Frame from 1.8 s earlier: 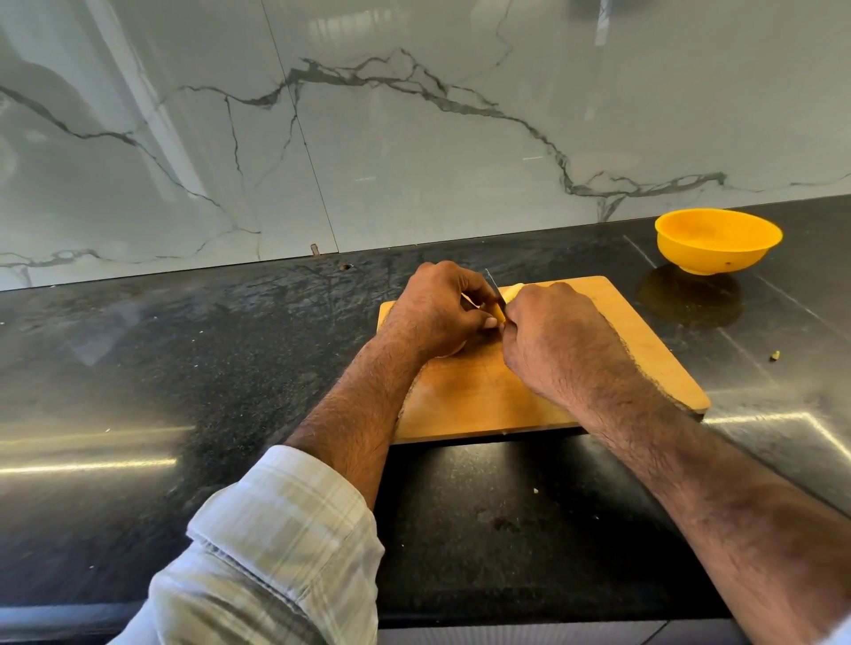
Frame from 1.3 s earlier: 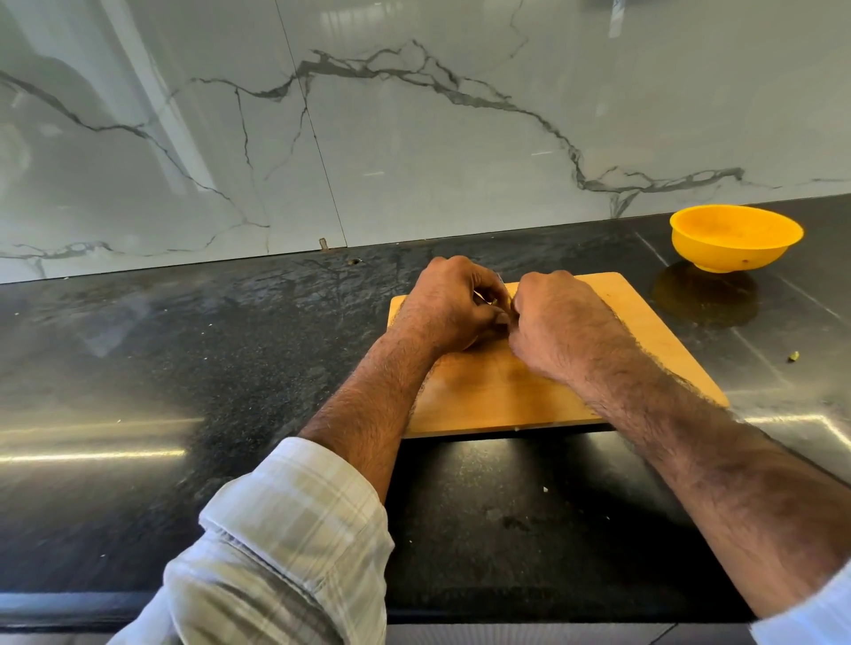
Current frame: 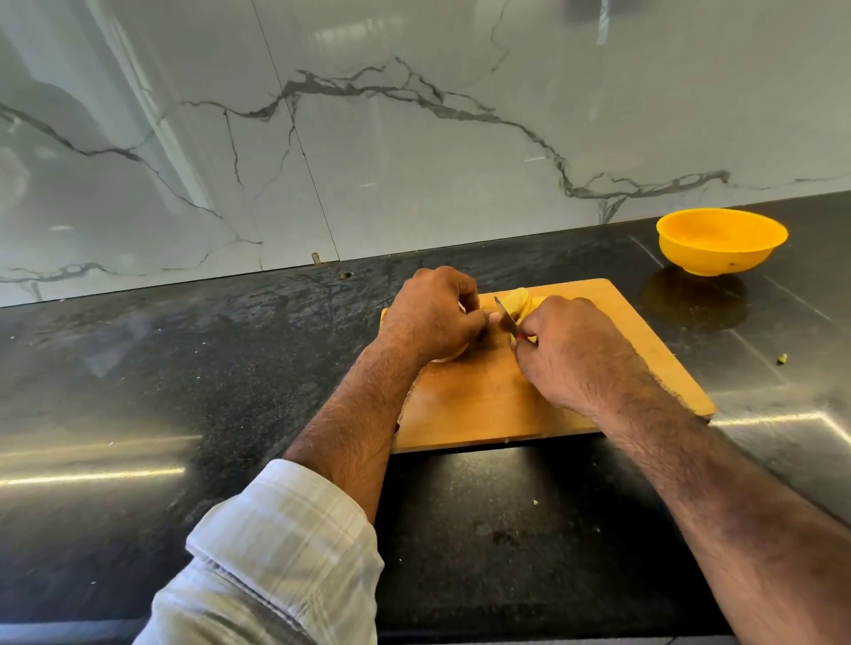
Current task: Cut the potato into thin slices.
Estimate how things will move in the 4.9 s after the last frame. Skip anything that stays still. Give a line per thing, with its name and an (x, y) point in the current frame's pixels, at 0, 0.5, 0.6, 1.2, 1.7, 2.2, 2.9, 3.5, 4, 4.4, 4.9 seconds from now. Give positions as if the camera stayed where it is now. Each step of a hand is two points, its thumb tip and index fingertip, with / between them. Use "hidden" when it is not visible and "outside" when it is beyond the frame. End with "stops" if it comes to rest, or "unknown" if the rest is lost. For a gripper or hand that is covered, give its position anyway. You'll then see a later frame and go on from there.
small knife with red handle: (512, 324) (508, 331) (509, 330) (498, 310) (489, 302) (496, 333) (491, 309) (492, 313) (500, 314) (490, 311) (485, 307)
left hand: (495, 314)/(476, 314) (487, 313)/(482, 291) (489, 315)/(489, 289) (480, 311)/(475, 297) (480, 314)/(475, 304) (482, 318)/(473, 304) (479, 317)/(475, 303) (483, 317)/(478, 305) (472, 308)/(470, 300) (476, 309)/(474, 302) (479, 311)/(475, 303)
right hand: (508, 345)/(519, 333) (503, 349)/(511, 334) (506, 347)/(514, 332) (495, 326)/(505, 326) (487, 329)/(498, 322) (491, 351)/(503, 332) (488, 329)/(499, 328) (488, 335)/(499, 333) (500, 331)/(512, 336) (486, 325)/(499, 324) (483, 323)/(493, 323)

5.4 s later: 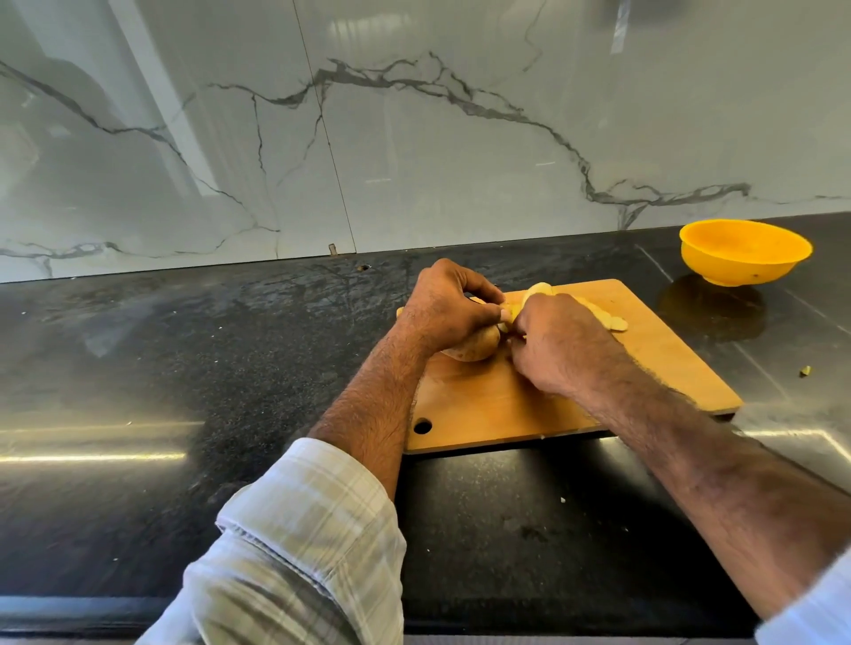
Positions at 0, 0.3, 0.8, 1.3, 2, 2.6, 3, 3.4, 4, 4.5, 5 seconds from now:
small knife with red handle: (512, 330) (518, 338) (513, 309) (512, 303) (514, 304) (513, 309) (515, 311) (518, 313) (524, 314) (514, 319) (493, 335)
small potato piece: (507, 314) (501, 314) (503, 310) (505, 313) (508, 312) (507, 313) (506, 311) (494, 306) (481, 314) (501, 319) (493, 318)
large brown potato: (472, 342) (472, 342) (472, 342) (472, 342) (472, 342) (472, 342) (472, 342) (472, 342) (472, 342) (472, 342) (447, 325)
left hand: (502, 309)/(500, 301) (497, 307)/(496, 299) (500, 306)/(494, 300) (499, 305)/(499, 298) (502, 308)/(504, 301) (504, 307)/(504, 304) (495, 307)/(499, 298) (485, 300)/(491, 293) (475, 297)/(470, 298) (496, 306)/(477, 308) (465, 327)/(449, 308)
right hand: (508, 343)/(519, 332) (523, 357)/(532, 347) (511, 322)/(522, 323) (509, 325)/(520, 312) (511, 328)/(523, 315) (510, 335)/(520, 317) (511, 355)/(520, 340) (524, 324)/(524, 313) (528, 325)/(529, 308) (519, 329)/(518, 312) (496, 346)/(496, 330)

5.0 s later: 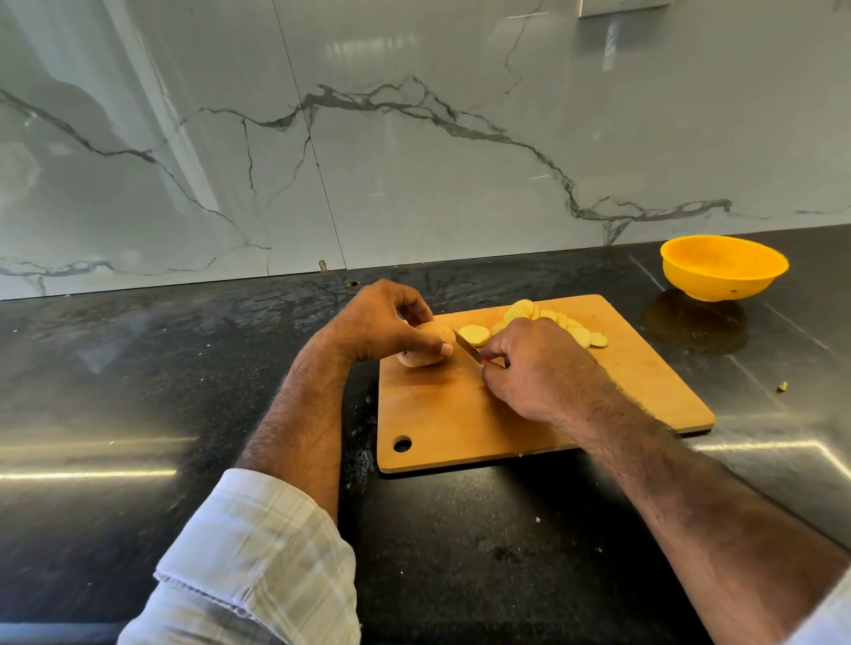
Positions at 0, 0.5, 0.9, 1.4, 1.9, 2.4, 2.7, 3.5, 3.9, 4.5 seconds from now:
small knife with red handle: (473, 352) (508, 341) (508, 339) (531, 332) (519, 338) (515, 328) (514, 325) (509, 327) stops
small potato piece: (473, 335) (512, 325) (512, 324) (543, 316) (543, 315) hidden hidden hidden hidden hidden
large brown potato: (427, 343) (448, 339) (449, 338) (463, 334) (472, 335) (474, 333) stops
pile of potato slices: (548, 319) (548, 311) (550, 310) (572, 300) (582, 318) stops
left hand: (447, 344)/(432, 325) (476, 336)/(456, 319) (474, 334)/(456, 318) (485, 337)/(465, 312) (484, 349)/(472, 313) (482, 342)/(483, 307) (481, 339)/(484, 301) stops
right hand: (476, 363)/(477, 347) (508, 365)/(517, 344) (510, 362)/(521, 340) (528, 356)/(541, 337) (508, 354)/(526, 339) (520, 341)/(525, 336) (512, 341)/(522, 333) (502, 355)/(510, 344) (497, 349)/(507, 341) (504, 348)/(509, 345)

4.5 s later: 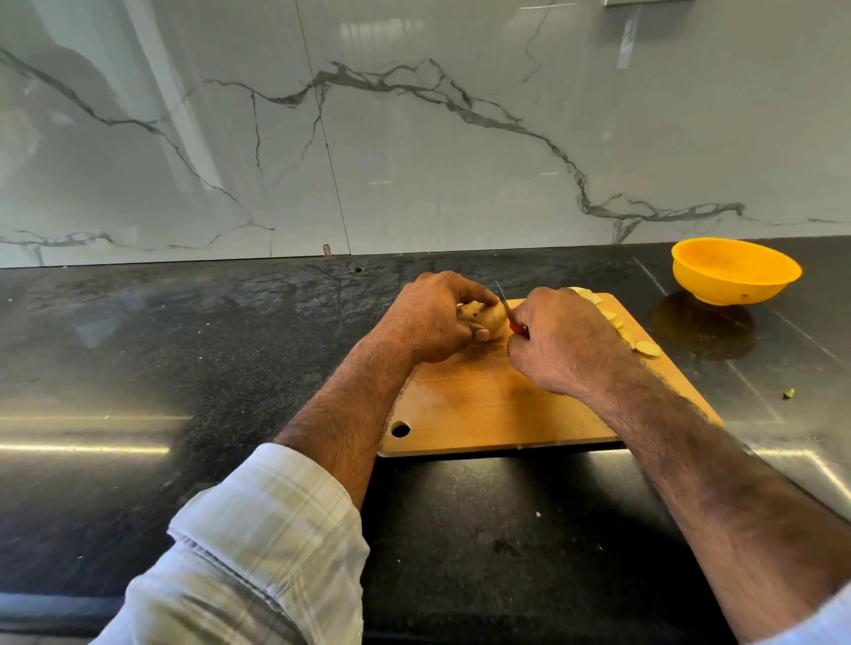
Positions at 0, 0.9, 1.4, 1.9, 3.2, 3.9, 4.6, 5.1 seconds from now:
small knife with red handle: (511, 317) (511, 316) (510, 330) (513, 345) (503, 341) (508, 319) (499, 337) (496, 344)
right hand: (510, 340)/(516, 338) (506, 338)/(515, 344) (507, 352)/(514, 351) (508, 361)/(518, 352) (494, 362)/(505, 348) (505, 328)/(513, 333) (491, 355)/(505, 350) (489, 359)/(501, 339)

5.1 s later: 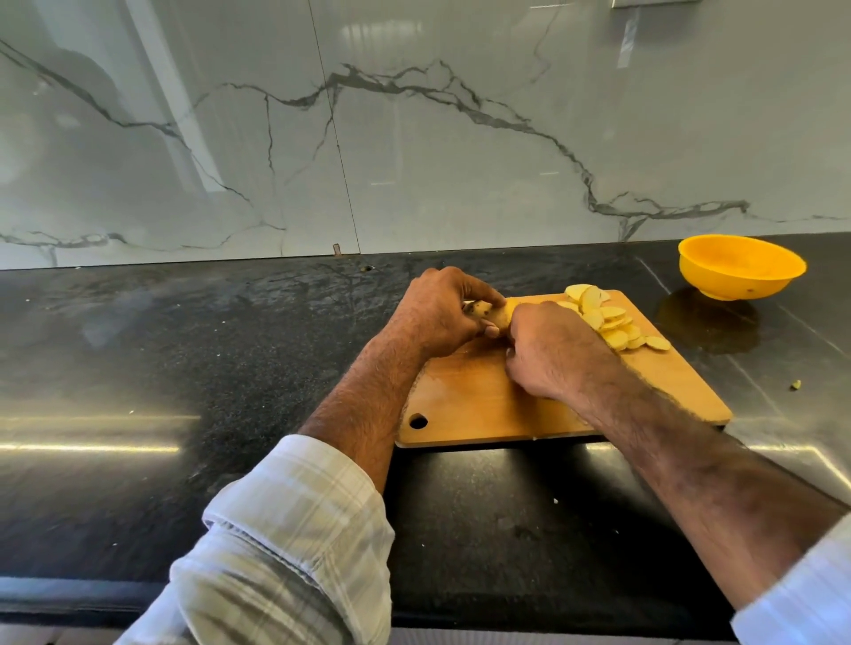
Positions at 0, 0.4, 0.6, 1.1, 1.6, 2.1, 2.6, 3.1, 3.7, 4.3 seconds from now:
small knife with red handle: (509, 339) (516, 307) (510, 308) (507, 329) (522, 310) (506, 300) (503, 302) (518, 346) (517, 306) (502, 291)
right hand: (503, 354)/(514, 335) (514, 324)/(521, 327) (504, 334)/(514, 323) (503, 346)/(515, 334) (521, 329)/(527, 334) (495, 321)/(510, 316) (497, 338)/(508, 319) (508, 358)/(515, 350) (516, 323)/(530, 326) (491, 341)/(509, 302)

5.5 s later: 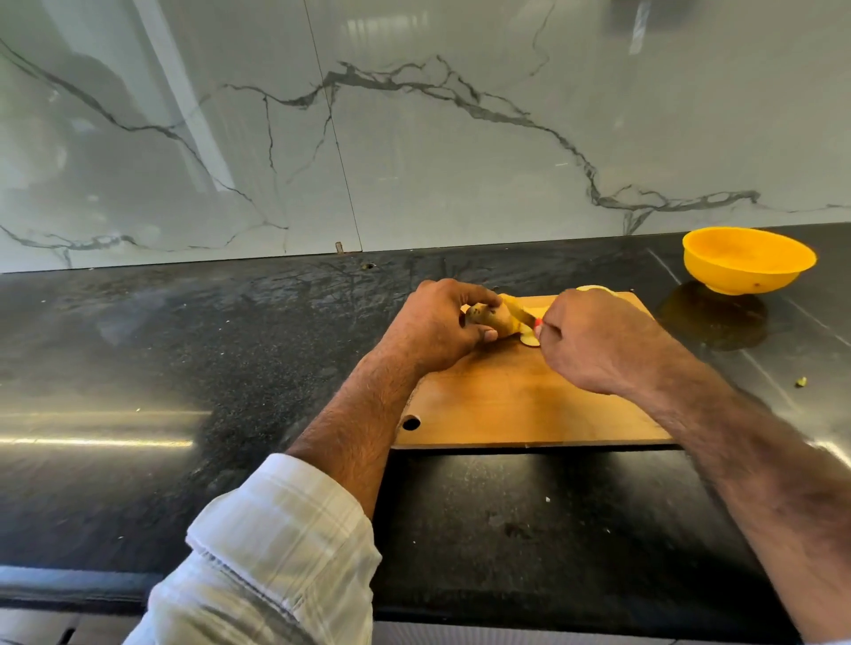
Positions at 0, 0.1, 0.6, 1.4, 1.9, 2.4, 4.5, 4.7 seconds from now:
small knife with red handle: (525, 317) (523, 308) (502, 301) (515, 341) (514, 311) (511, 309) (513, 336) (517, 332)
large brown potato: (492, 318) (492, 318) (487, 319) (491, 319) (491, 320) (492, 320) (476, 319) (475, 310)
left hand: (492, 331)/(498, 297) (492, 334)/(495, 297) (488, 333)/(494, 299) (485, 332)/(492, 299) (492, 334)/(495, 299) (492, 329)/(497, 294) (477, 332)/(488, 305) (477, 335)/(462, 316)
right hand: (534, 328)/(549, 342) (531, 322)/(546, 342) (506, 344)/(519, 320) (517, 378)/(517, 358) (516, 337)/(532, 344) (512, 334)/(529, 338) (514, 371)/(522, 361) (529, 352)/(544, 362)

